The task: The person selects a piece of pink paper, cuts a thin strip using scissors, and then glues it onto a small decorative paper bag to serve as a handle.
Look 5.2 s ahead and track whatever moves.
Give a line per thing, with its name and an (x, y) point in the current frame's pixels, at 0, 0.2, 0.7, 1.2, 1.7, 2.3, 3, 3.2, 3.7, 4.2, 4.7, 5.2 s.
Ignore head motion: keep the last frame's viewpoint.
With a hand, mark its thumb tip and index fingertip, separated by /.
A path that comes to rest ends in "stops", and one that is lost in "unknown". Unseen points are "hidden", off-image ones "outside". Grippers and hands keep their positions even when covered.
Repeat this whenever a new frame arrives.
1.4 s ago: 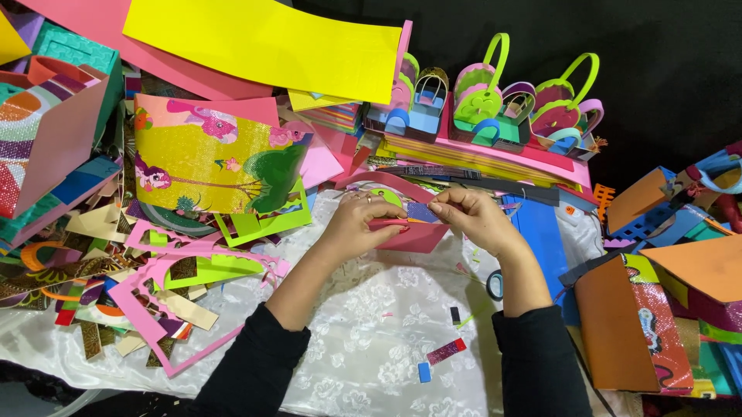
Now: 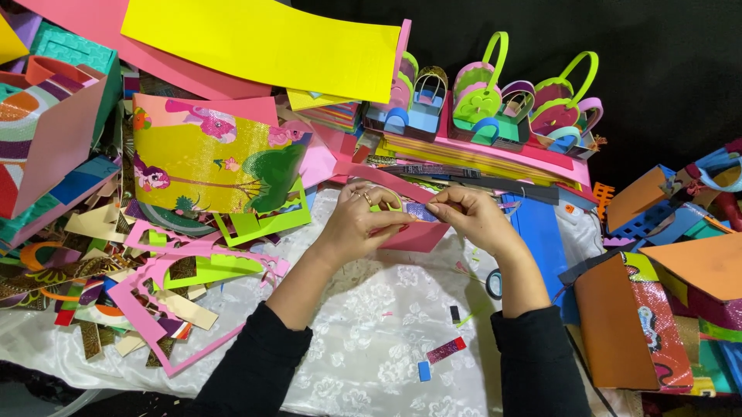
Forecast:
small pink paper bag with patterned side strip: (406, 213) (407, 213) (407, 212) (407, 212) (406, 213) (406, 214) (406, 214) (406, 213) (412, 217) (414, 217) (420, 216) (426, 217)
left hand: (403, 225)/(412, 220) (404, 226)/(410, 221) (403, 225)/(409, 220) (401, 226)/(409, 208) (398, 232)/(410, 190) (402, 231)/(416, 214) (400, 233)/(412, 213) (402, 234)/(412, 218) (407, 227)/(416, 207) (417, 224)/(430, 214) (411, 227)/(427, 189) (423, 215)/(431, 192)
right hand: (430, 210)/(426, 208) (429, 208)/(426, 207) (436, 214)/(434, 203) (436, 212)/(433, 201) (432, 227)/(432, 219) (429, 224)/(429, 216) (431, 223)/(434, 214) (431, 223)/(434, 213) (437, 225)/(446, 207) (433, 224)/(439, 214) (434, 222)/(451, 220) (454, 212)/(463, 204)

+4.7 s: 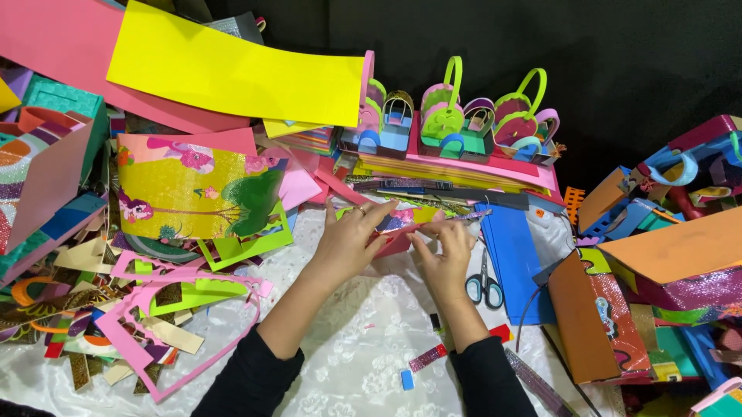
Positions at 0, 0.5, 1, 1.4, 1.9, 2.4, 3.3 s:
left hand: (384, 240)/(396, 203) (390, 226)/(397, 205) (369, 222)/(369, 222) (363, 214)/(363, 220) (364, 216)/(363, 222) (368, 227)/(365, 224) (378, 217)/(387, 209)
right hand: (407, 233)/(422, 230) (423, 222)/(430, 214) (401, 227)/(387, 228) (398, 224)/(380, 223) (391, 224)/(380, 223) (408, 218)/(421, 202) (405, 217)/(409, 204)

